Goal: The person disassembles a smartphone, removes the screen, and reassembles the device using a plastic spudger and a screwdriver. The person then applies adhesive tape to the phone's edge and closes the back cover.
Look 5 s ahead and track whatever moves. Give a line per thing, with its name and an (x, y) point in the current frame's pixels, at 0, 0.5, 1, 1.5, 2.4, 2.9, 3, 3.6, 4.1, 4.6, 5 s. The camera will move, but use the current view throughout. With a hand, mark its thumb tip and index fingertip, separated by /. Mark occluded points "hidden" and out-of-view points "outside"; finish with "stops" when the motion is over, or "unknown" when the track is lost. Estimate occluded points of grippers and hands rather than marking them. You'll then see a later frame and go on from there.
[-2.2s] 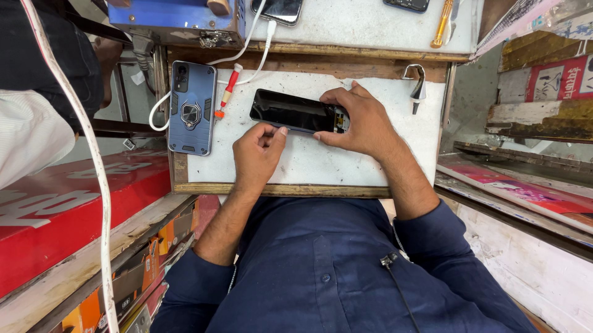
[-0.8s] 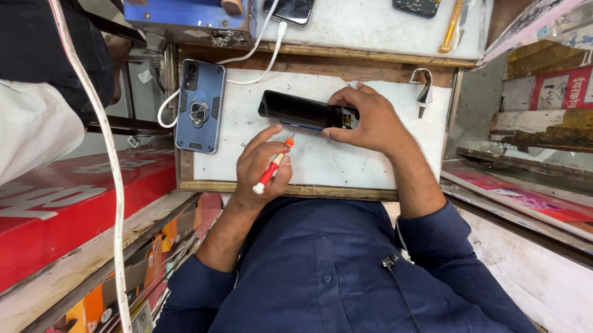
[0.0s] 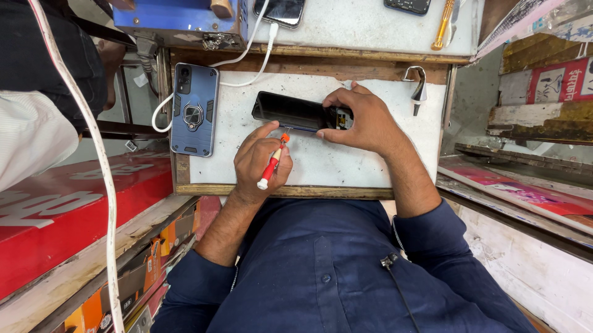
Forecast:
red precision screwdriver: (274, 160) (274, 160) (277, 161) (277, 161) (268, 132) (321, 165) (327, 144) (385, 17) (376, 15) stops
black and silver glue tube: (419, 87) (419, 87) (419, 87) (419, 87) (419, 87) (419, 87) (419, 87) (419, 87) (419, 87) (388, 102) (309, 164)
left hand: (286, 145)/(279, 143) (286, 145)/(279, 143) (287, 143)/(282, 144) (287, 143)/(282, 144) (274, 142)/(264, 133) (318, 174)/(312, 148) (309, 166)/(298, 132) (298, 148)/(296, 141) (296, 146)/(296, 141) (295, 152)/(293, 137) (306, 172)/(302, 142)
right hand: (315, 137)/(324, 105) (316, 137)/(325, 106) (315, 137)/(324, 106) (315, 137)/(324, 107) (317, 145)/(318, 114) (340, 163)/(333, 155) (349, 143)/(343, 135) (391, 10)/outside (439, 55)/(447, 35) (385, 112)/(389, 89) (319, 172)/(316, 149)

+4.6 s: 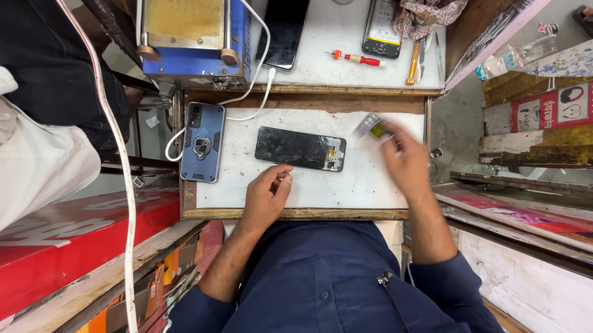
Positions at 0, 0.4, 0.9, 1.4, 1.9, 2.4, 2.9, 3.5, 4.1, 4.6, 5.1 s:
black and silver glue tube: (375, 130) (307, 188) (298, 179) (264, 167) (285, 169) (308, 188) (306, 180) (309, 189) (313, 184) (311, 188) (316, 199)
left hand: (293, 178)/(292, 165) (304, 197)/(300, 169) (297, 180)/(293, 168) (260, 161)/(266, 159) (282, 171)/(274, 157) (302, 183)/(296, 170) (303, 176)/(299, 160) (307, 177)/(304, 164) (304, 177)/(302, 173) (308, 180)/(303, 178) (314, 183)/(308, 185)
right hand: (375, 139)/(376, 119) (317, 196)/(313, 175) (322, 186)/(319, 189) (358, 161)/(363, 170) (345, 171)/(340, 165) (310, 184)/(307, 169) (314, 172)/(314, 172) (310, 170)/(312, 168) (311, 172)/(317, 173) (313, 176)/(321, 176) (315, 182)/(321, 182)

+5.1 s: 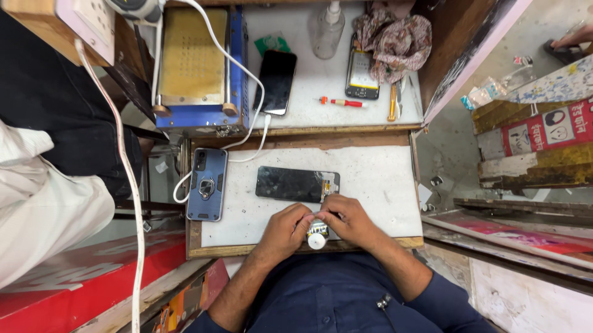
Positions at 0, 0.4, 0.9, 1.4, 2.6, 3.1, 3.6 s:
black and silver glue tube: (317, 231) (313, 230) (311, 215) (312, 198) (314, 195) (317, 193) (322, 190)
left hand: (314, 216)/(308, 219) (321, 211)/(317, 216) (312, 201)/(321, 197) (319, 206)/(321, 199) (319, 197)/(321, 201) (323, 201)/(327, 199) (328, 198)/(329, 202)
right hand: (315, 215)/(321, 215) (310, 212)/(317, 217) (305, 203)/(310, 209) (309, 199)/(305, 209) (307, 210)/(308, 201) (311, 205)/(313, 202) (316, 205)/(316, 200)

